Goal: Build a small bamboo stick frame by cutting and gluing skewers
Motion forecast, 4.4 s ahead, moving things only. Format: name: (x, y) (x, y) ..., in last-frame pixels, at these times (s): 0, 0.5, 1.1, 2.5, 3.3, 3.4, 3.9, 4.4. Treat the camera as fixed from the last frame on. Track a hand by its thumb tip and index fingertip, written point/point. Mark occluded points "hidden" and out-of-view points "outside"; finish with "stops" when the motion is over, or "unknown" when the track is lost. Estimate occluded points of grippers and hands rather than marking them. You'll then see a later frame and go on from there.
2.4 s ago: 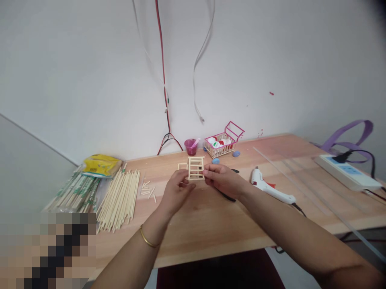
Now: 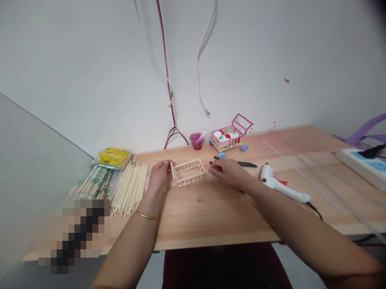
bamboo stick frame: (188, 172) (191, 177) (194, 176) (198, 172) (198, 171) (199, 169) (192, 164) (192, 163)
left hand: (171, 160)/(171, 163) (181, 165)/(183, 169) (189, 173)/(184, 170) (186, 166)/(187, 162) (194, 187)/(191, 181) (194, 184)/(191, 181) (189, 170)/(183, 172) (186, 167)/(182, 169)
right hand: (211, 169)/(214, 173) (209, 170)/(209, 173) (210, 165)/(205, 162) (211, 158)/(204, 159) (211, 184)/(209, 180) (209, 181)/(209, 179) (209, 177)/(207, 175) (215, 177)/(212, 180)

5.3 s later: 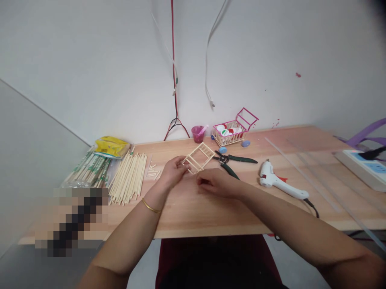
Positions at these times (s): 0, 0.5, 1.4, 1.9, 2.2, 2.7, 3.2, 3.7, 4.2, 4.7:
bamboo stick frame: (198, 158) (184, 147) (172, 141) (163, 139) (155, 136) (163, 134) (167, 136) (169, 137) (168, 136) (172, 139)
left hand: (192, 167)/(190, 160) (180, 156)/(175, 155) (172, 152)/(167, 152) (162, 148)/(157, 149) (156, 146)/(151, 148) (161, 146)/(156, 146) (164, 147)/(160, 147) (165, 147)/(162, 147) stops
right hand: (202, 186)/(201, 188) (197, 186)/(187, 179) (188, 191)/(189, 168) (177, 164)/(184, 148) (167, 165)/(169, 149) (173, 167)/(173, 155) (181, 182)/(187, 162) (193, 152)/(206, 142) (229, 149)/(232, 152) (234, 152)/(235, 155)

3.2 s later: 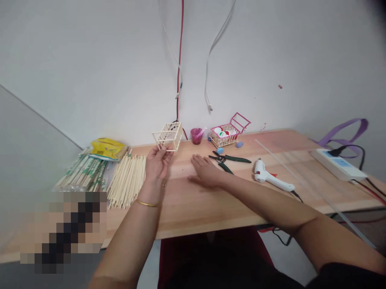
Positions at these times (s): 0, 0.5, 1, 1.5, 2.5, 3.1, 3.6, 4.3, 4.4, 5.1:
right hand: (183, 181)/(187, 163) (192, 153)/(203, 144) (226, 149)/(228, 152) (229, 152)/(230, 155) unknown

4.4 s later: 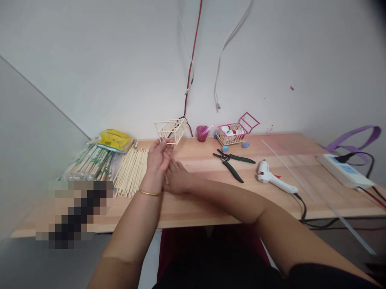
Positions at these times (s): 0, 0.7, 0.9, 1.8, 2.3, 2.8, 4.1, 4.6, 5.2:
bamboo stick frame: (171, 131) (178, 134) (182, 135) (206, 145) (204, 150) (201, 155) (202, 155) (203, 156) (207, 152)
dark green-handled shears: (230, 162) (230, 162) (234, 158) (246, 149) stops
left hand: (167, 140)/(164, 140) (172, 143)/(170, 143) (176, 144)/(174, 143) (204, 159)/(197, 154) (202, 165)/(197, 159) (197, 165)/(197, 164) (199, 166)/(196, 151) (198, 158)/(202, 157) (168, 140)/(171, 149)
right hand: (161, 188)/(162, 164) (198, 180)/(198, 164) (226, 168)/(224, 160) (214, 157)/(212, 153) (212, 159)/(211, 155) (211, 165)/(210, 156) (210, 167)/(210, 158) (210, 161)/(213, 166) (216, 157)/(217, 164)

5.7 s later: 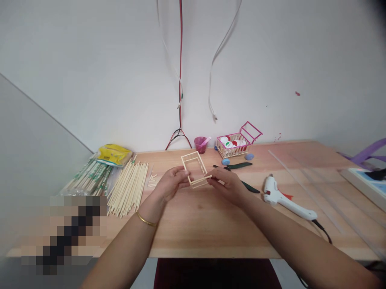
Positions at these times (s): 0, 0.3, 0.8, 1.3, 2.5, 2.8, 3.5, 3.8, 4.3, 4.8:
bamboo stick frame: (195, 169) (193, 167) (189, 166) (195, 167) (213, 174) (207, 177) stops
left hand: (190, 173)/(188, 169) (187, 172)/(190, 170) (183, 167)/(190, 167) (187, 169)/(195, 170) (186, 168)/(188, 168) (189, 172)/(194, 171) (186, 171)/(194, 175) (188, 169)/(193, 175) (192, 170)/(192, 179) (193, 171)/(190, 180)
right hand: (209, 179)/(208, 182) (211, 178)/(210, 169) (212, 174)/(211, 180) (205, 184)/(201, 183) (224, 163)/(227, 170) (217, 171)/(218, 176) (221, 186)/(226, 176) (220, 184)/(216, 162) (220, 183)/(214, 162) (220, 182)/(213, 161)

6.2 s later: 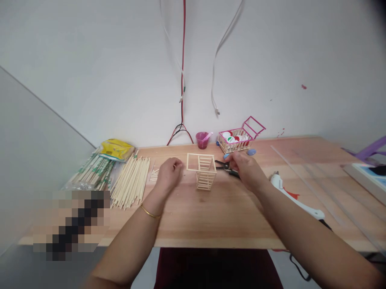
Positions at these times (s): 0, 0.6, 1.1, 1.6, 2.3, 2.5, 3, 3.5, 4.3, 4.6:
short bamboo stick piece: hidden hidden hidden (181, 157) (210, 155) (208, 157) (203, 156) stops
left hand: (179, 165)/(181, 166) (153, 174)/(155, 174) (157, 178)/(159, 179) (181, 157)/(181, 154) (191, 145)/(188, 142) (194, 147)/(188, 144) (199, 155)/(195, 149) (202, 157)/(198, 152) stops
right hand: (233, 152)/(227, 162) (228, 155)/(225, 162) (225, 157)/(225, 164) (226, 157)/(223, 160) (214, 156)/(212, 157) (213, 159)/(211, 160) (212, 158)/(210, 161) (210, 157)/(209, 160) (210, 156)/(209, 158) (209, 157)/(208, 157)

